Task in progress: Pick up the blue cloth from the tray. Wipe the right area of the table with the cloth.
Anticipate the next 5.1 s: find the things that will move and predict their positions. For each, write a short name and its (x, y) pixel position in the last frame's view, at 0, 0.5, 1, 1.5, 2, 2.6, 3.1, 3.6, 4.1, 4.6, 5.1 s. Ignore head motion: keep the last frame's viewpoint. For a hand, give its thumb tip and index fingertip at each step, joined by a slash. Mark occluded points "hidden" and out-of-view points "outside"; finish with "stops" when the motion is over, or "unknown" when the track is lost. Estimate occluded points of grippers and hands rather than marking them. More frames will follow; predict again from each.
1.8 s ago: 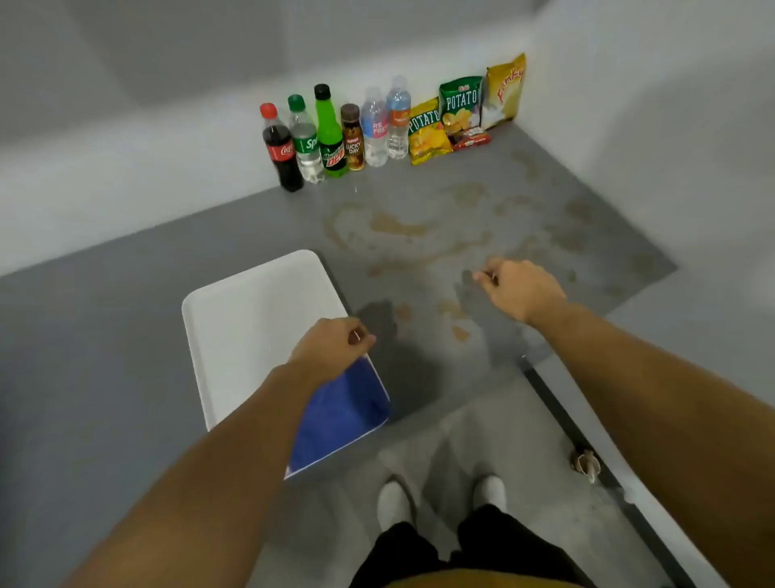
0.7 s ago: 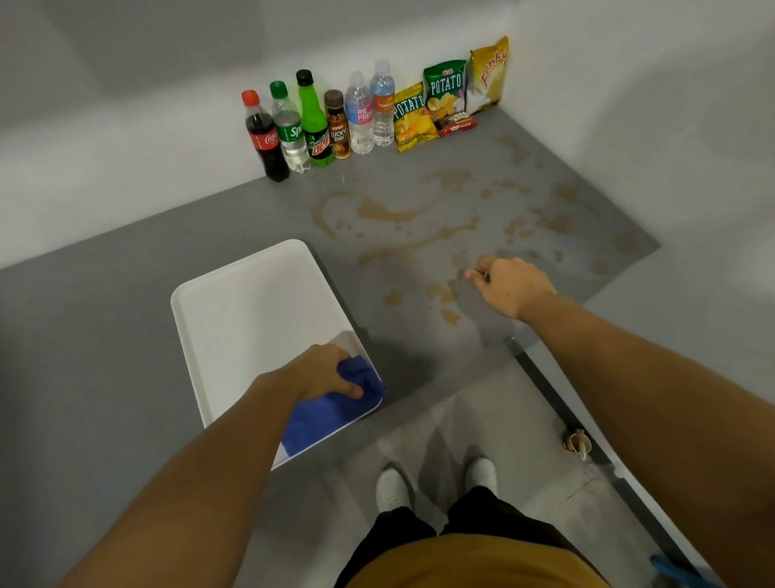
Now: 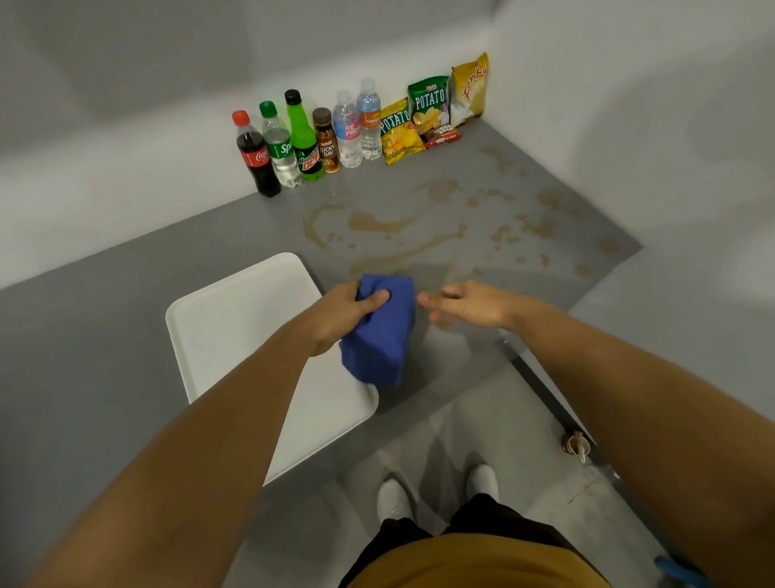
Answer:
blue cloth: (379, 330) (420, 315) (419, 301) (425, 312) (409, 312) (449, 296) (440, 292) (495, 276) (488, 272) (527, 262) (500, 264)
left hand: (386, 288)/(381, 289) (396, 282)/(397, 287) (351, 276)/(359, 297) (361, 272)/(362, 288) (360, 270)/(360, 277) (367, 282)/(366, 282) (396, 283)/(395, 280) (423, 281)/(421, 270) (447, 281)/(437, 260) stops
right hand: (417, 295)/(428, 307) (414, 291)/(410, 296) (408, 280)/(402, 285) (424, 302)/(429, 276) (385, 317)/(369, 298) (427, 293)/(432, 267) (416, 291)/(418, 267) (472, 272)/(478, 249) (463, 269)/(466, 247) (504, 256)/(512, 237) (475, 261)/(479, 240)

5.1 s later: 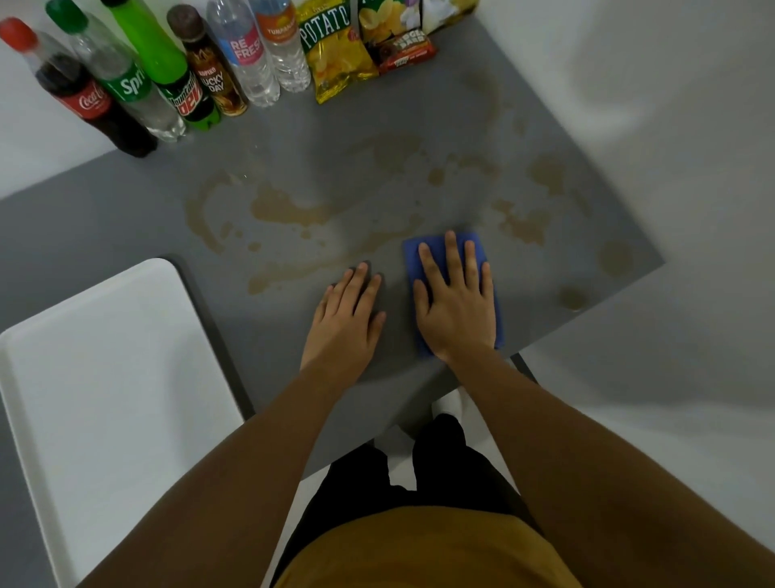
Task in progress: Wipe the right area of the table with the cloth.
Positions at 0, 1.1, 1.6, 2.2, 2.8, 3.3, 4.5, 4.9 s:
blue cloth: (453, 293) (517, 249) (566, 277) (590, 262) (564, 297) (587, 261) (570, 215) (516, 254)
left hand: (379, 312)/(369, 275) (445, 272)/(438, 239) (444, 272)/(438, 239) (474, 265)/(464, 231) (484, 262)/(474, 229) (485, 262)/(474, 230) (481, 263)/(464, 226) (455, 267)/(438, 236)
right hand: (421, 282)/(432, 246) (487, 239)/(495, 207) (540, 260)/(560, 229) (567, 243)/(588, 214) (535, 279)/(556, 246) (558, 244)/(576, 213) (541, 198)/(563, 168) (479, 246)/(488, 208)

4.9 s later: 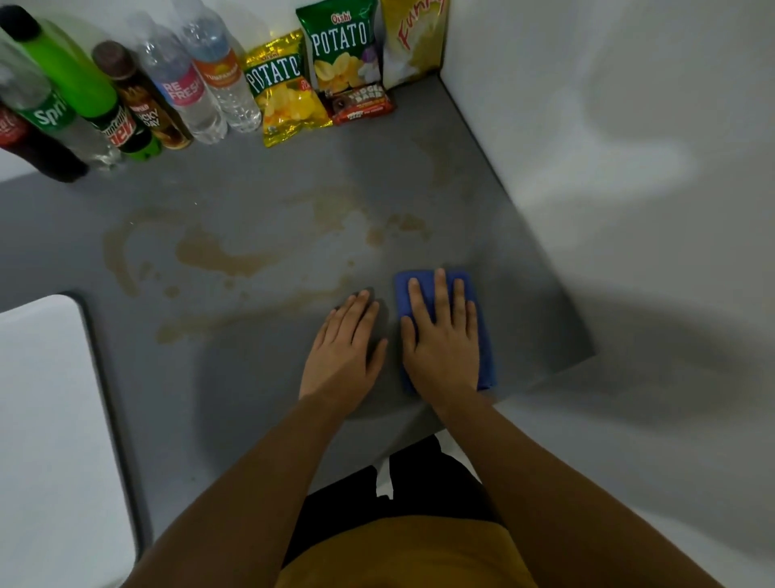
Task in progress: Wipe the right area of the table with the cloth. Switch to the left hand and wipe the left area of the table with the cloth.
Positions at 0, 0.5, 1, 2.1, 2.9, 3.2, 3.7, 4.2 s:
blue cloth: (444, 331) (446, 262) (459, 329) (372, 367) (318, 307) (337, 326) (269, 340) (289, 349)
left hand: (379, 338)/(367, 302) (381, 339)/(370, 302) (375, 340)/(364, 308) (405, 352)/(364, 317) (352, 298)/(320, 259) (374, 322)/(348, 278) (302, 330)/(273, 291) (326, 342)/(299, 299)
right hand: (408, 318)/(422, 279) (414, 252)/(427, 219) (425, 315)/(448, 278) (424, 294)/(429, 259) (423, 293)/(429, 259) (424, 293)/(429, 259) (424, 294)/(429, 259) (390, 299)/(395, 260)

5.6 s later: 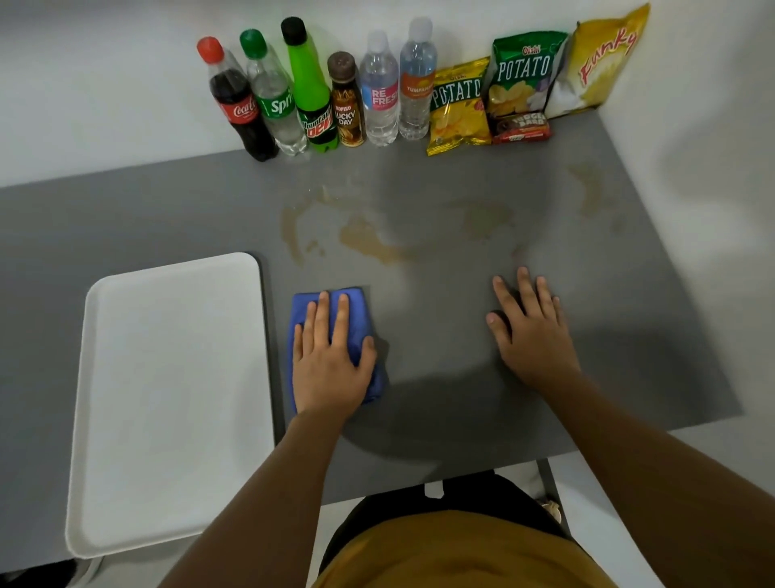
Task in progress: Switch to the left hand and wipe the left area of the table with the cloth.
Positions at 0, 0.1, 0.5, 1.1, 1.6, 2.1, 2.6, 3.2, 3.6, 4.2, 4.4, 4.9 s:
blue cloth: (334, 348) (324, 336) (336, 280) (322, 311) (323, 240) (326, 278) (309, 211) (315, 239) (340, 213) (353, 274) (341, 246) (411, 272)
left hand: (365, 339)/(337, 299) (353, 325)/(325, 288) (363, 272)/(343, 235) (353, 302)/(326, 265) (353, 232)/(332, 197) (354, 270)/(330, 234) (337, 203)/(317, 170) (344, 235)/(330, 199) (371, 210)/(360, 173) (385, 277)/(377, 236) (373, 247)/(364, 210) (446, 274)/(438, 230)
right hand: (495, 316)/(503, 281) (495, 314)/(503, 280) (493, 314)/(502, 279) (475, 298)/(489, 267) (475, 296)/(489, 265) (475, 296)/(489, 263) (473, 295)/(489, 261) (475, 296)/(489, 263) (475, 296)/(489, 264) (475, 296)/(489, 262) (475, 297)/(489, 262) (489, 292)/(504, 259)

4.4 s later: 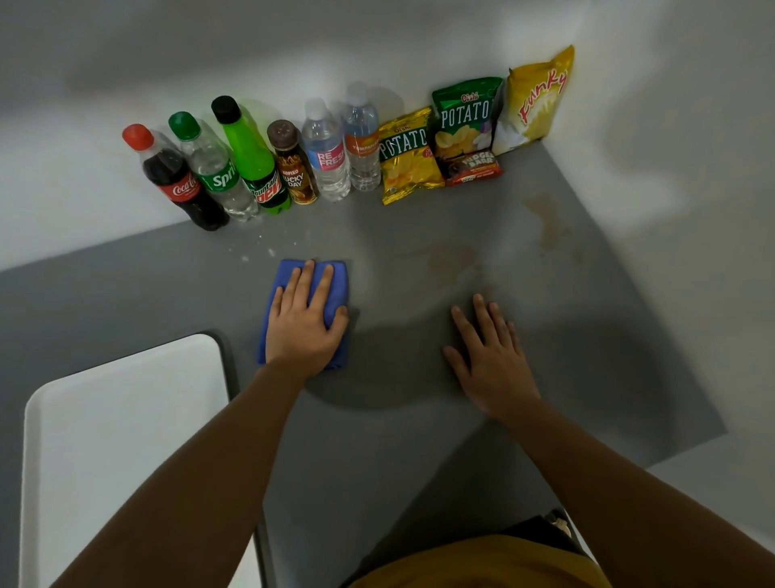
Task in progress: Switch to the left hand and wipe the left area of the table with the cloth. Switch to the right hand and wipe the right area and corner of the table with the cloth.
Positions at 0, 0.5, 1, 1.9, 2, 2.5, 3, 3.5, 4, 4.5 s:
blue cloth: (306, 313) (382, 330) (352, 308) (369, 311) (372, 296) (436, 298) (438, 306) (448, 286) (499, 292) (472, 303)
left hand: (340, 309)/(325, 271) (417, 328)/(404, 284) (386, 303)/(369, 266) (403, 308)/(386, 270) (403, 292)/(386, 256) (470, 293)/(452, 253) (395, 289)/(382, 261) (391, 293)/(379, 263) stops
right hand: (451, 347)/(460, 308) (463, 342)/(474, 304) (498, 340)/(511, 306) (498, 340)/(510, 305) (498, 340)/(511, 304) (497, 341)/(510, 305) (443, 306)/(453, 277) (414, 292)/(416, 258) (467, 291)/(488, 256) (440, 304)/(449, 268)

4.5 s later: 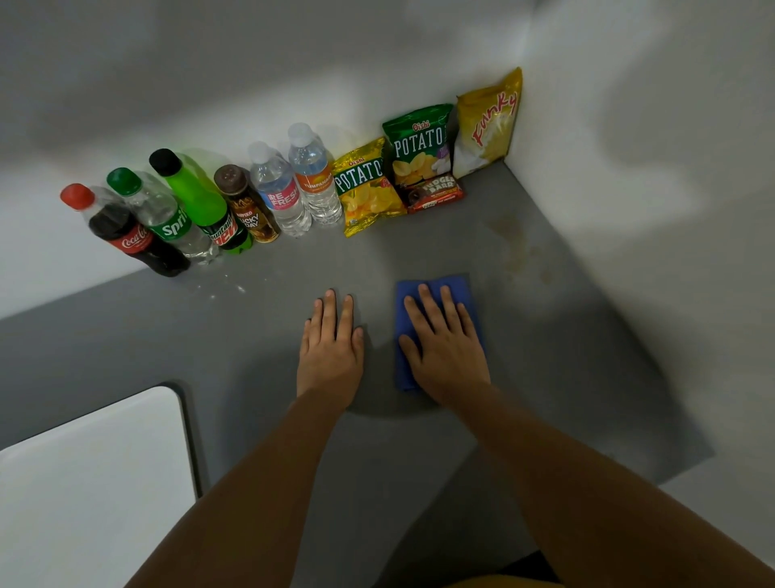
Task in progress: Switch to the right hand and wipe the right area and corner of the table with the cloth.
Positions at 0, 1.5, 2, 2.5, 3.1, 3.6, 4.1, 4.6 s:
blue cloth: (438, 333) (530, 312) (488, 279) (515, 253) (485, 254) (508, 237) (514, 312) (514, 292)
left hand: (353, 328)/(342, 296) (368, 314)/(356, 290) (407, 298)/(393, 267) stops
right hand: (406, 337)/(414, 299) (501, 308)/(516, 276) (462, 276)/(466, 245) (492, 250)/(506, 220) (460, 248)/(471, 219) (485, 233)/(499, 206) (488, 307)/(512, 275) (489, 285)/(502, 254)

